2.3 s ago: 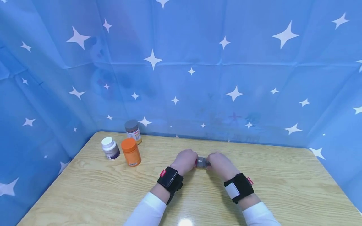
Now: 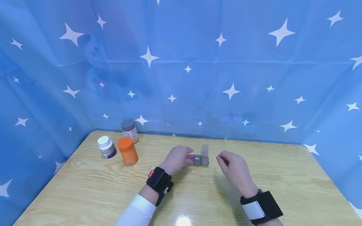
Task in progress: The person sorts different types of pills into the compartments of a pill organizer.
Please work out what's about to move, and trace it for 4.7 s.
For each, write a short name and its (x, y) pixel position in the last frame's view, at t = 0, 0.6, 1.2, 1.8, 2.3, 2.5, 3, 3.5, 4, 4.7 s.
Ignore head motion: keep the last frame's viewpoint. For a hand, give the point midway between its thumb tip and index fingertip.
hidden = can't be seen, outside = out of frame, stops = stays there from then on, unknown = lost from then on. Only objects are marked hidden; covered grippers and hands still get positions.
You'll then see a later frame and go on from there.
orange pill bottle: (129, 154) (129, 154) (144, 154) (200, 186) (200, 189) (200, 189) (200, 189) (199, 190) stops
orange bottle cap: (126, 144) (126, 144) (140, 142) (200, 172) (200, 176) stops
left hand: (192, 158) (121, 139) (147, 146) (203, 177) (204, 181) (204, 181) (196, 184) (204, 171) (206, 178) (206, 179)
right hand: (216, 159) (214, 174) (212, 174) (215, 171) (214, 170) (207, 175) (196, 180) stops

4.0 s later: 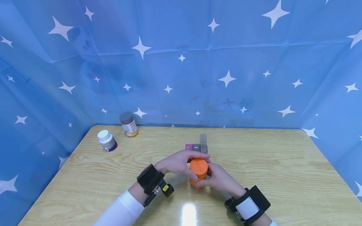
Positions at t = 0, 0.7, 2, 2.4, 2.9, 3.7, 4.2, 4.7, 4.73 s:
orange bottle cap: (199, 166) (199, 166) (199, 165) (198, 165) (189, 151) (151, 171) (150, 176) stops
left hand: (203, 167) (204, 167) (206, 166) (205, 164) (195, 147) (155, 170) (151, 176) (161, 154) (163, 152)

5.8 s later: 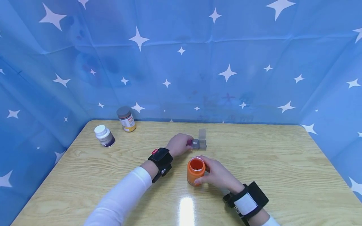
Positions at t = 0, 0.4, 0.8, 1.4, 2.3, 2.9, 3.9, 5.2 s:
orange pill bottle: (196, 173) (196, 172) (200, 164) (213, 140) (214, 137) (214, 136) (212, 135) (208, 151)
right hand: (192, 170) (191, 170) (196, 162) (213, 140) (210, 137) (209, 136) (206, 135) (203, 151)

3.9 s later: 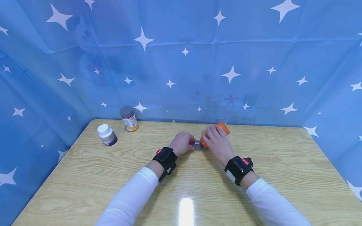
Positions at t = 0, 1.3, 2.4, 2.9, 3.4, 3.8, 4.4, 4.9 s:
orange pill bottle: (214, 136) (211, 152) (197, 197) stops
orange bottle cap: hidden hidden hidden (154, 175) (154, 175) (153, 174) (171, 187) (186, 185)
left hand: (193, 146) (194, 145) (194, 142) (189, 147) (154, 172) (157, 174) (176, 184) (189, 184)
right hand: (208, 136) (205, 152) (190, 197) (191, 199) (191, 198) stops

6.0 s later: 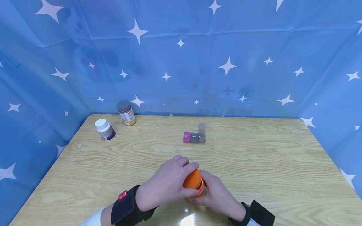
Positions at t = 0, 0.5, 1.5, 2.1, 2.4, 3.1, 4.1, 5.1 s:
left hand: (198, 179) (199, 186) (198, 184) (199, 184) (203, 183) (199, 185) (201, 169) (202, 181)

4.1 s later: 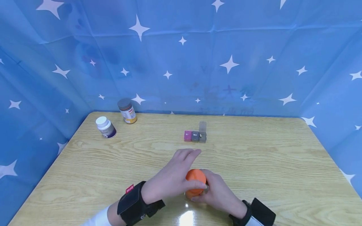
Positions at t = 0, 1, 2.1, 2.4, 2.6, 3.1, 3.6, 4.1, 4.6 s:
orange pill bottle: (195, 190) (195, 189) (195, 189) (194, 189) (194, 189) (210, 175) (265, 142) (269, 144) (276, 142)
orange bottle cap: (196, 180) (195, 180) (194, 181) (194, 181) (194, 181) (215, 165) (273, 132) (276, 135) (279, 135)
left hand: (203, 168) (204, 180) (201, 183) (200, 183) (199, 183) (193, 180) (192, 190) (191, 191) (186, 149)
right hand: (190, 187) (190, 186) (189, 187) (190, 188) (189, 188) (207, 172) (262, 142) (266, 143) (246, 116)

